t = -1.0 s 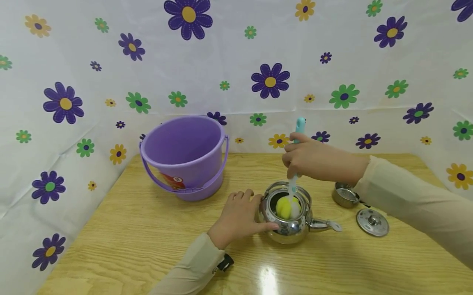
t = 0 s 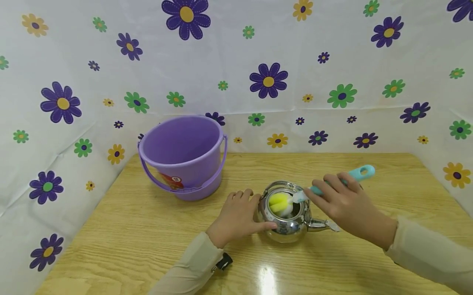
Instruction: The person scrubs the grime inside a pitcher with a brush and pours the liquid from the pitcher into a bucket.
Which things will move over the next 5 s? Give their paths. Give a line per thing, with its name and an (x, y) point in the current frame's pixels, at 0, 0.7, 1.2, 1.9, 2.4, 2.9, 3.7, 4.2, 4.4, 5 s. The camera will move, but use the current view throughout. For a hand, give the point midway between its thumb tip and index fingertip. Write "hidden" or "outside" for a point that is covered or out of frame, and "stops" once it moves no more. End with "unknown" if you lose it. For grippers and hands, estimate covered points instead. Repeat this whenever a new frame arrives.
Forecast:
yellow sponge brush with blue handle: (316, 190) (293, 188) (299, 173) (312, 168) (320, 166) (324, 165) (351, 173) (357, 180) stops
right hand: (300, 186) (287, 179) (289, 175) (303, 167) (314, 163) (318, 163) (343, 171) (347, 177) (350, 181) (350, 182)

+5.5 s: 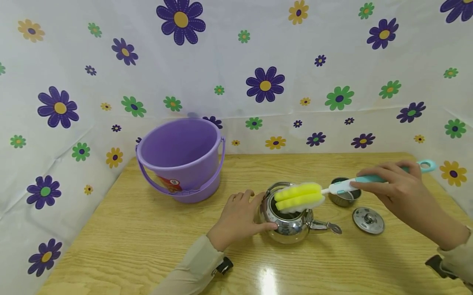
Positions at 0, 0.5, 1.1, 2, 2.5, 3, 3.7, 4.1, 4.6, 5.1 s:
yellow sponge brush with blue handle: (352, 184) (356, 187) (361, 182) (370, 164) (373, 170) (370, 177) (368, 181) stops
right hand: (346, 184) (347, 186) (349, 180) (369, 168) (363, 171) (360, 177) (358, 181) (356, 178) (341, 178) (314, 219)

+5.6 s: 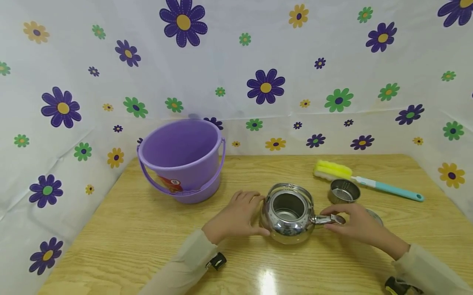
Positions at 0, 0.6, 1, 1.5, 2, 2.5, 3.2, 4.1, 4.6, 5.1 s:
stainless steel pitcher (teapot): (288, 216) (289, 216) (289, 216) (290, 216) (290, 217) (292, 219) (289, 217) (251, 153) (214, 119) (187, 113)
left hand: (258, 210) (260, 208) (262, 209) (262, 210) (262, 210) (262, 214) (260, 212) (222, 161) (190, 130) (166, 126)
right hand: (309, 216) (307, 224) (306, 222) (310, 213) (306, 215) (306, 213) (303, 212) (272, 152) (238, 122) (208, 116)

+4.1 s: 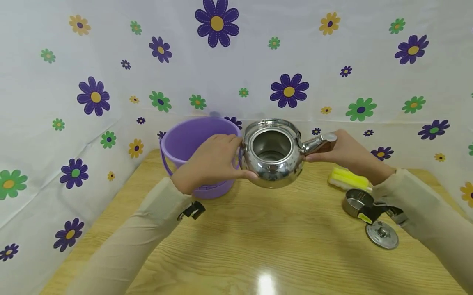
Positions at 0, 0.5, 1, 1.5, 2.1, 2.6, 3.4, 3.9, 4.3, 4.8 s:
stainless steel pitcher (teapot): (272, 154) (239, 118) (211, 111) (206, 115) (203, 120) (200, 122) (202, 120) (200, 116) (199, 113) (197, 108)
left hand: (244, 160) (215, 127) (191, 122) (185, 123) (183, 129) (182, 131) (180, 128) (179, 125) (178, 121) (174, 116)
right hand: (293, 154) (261, 123) (232, 115) (223, 114) (222, 118) (222, 122) (223, 120) (223, 117) (223, 116) (224, 112)

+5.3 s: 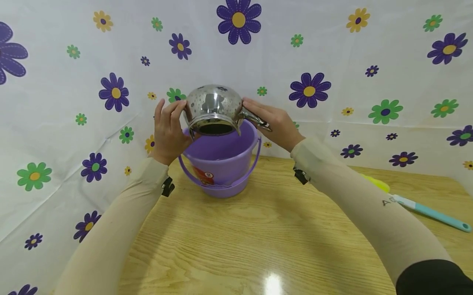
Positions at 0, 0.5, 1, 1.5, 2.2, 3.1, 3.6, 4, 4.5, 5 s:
left hand: (190, 117) (188, 123) (189, 121) (187, 118) (187, 119) (186, 120) (186, 117) (184, 117) (179, 113) (187, 120)

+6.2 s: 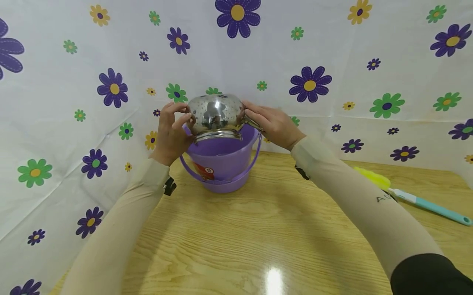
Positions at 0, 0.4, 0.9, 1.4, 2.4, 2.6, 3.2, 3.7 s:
stainless steel pitcher (teapot): (216, 116) (215, 116) (210, 109) (211, 110) (216, 107) (216, 107) (213, 105) (214, 104)
left hand: (190, 122) (190, 122) (174, 114) (179, 114) (189, 111) (190, 111) (182, 102) (191, 108)
right hand: (241, 117) (240, 118) (239, 109) (241, 108) (242, 109) (242, 108) (240, 102) (240, 104)

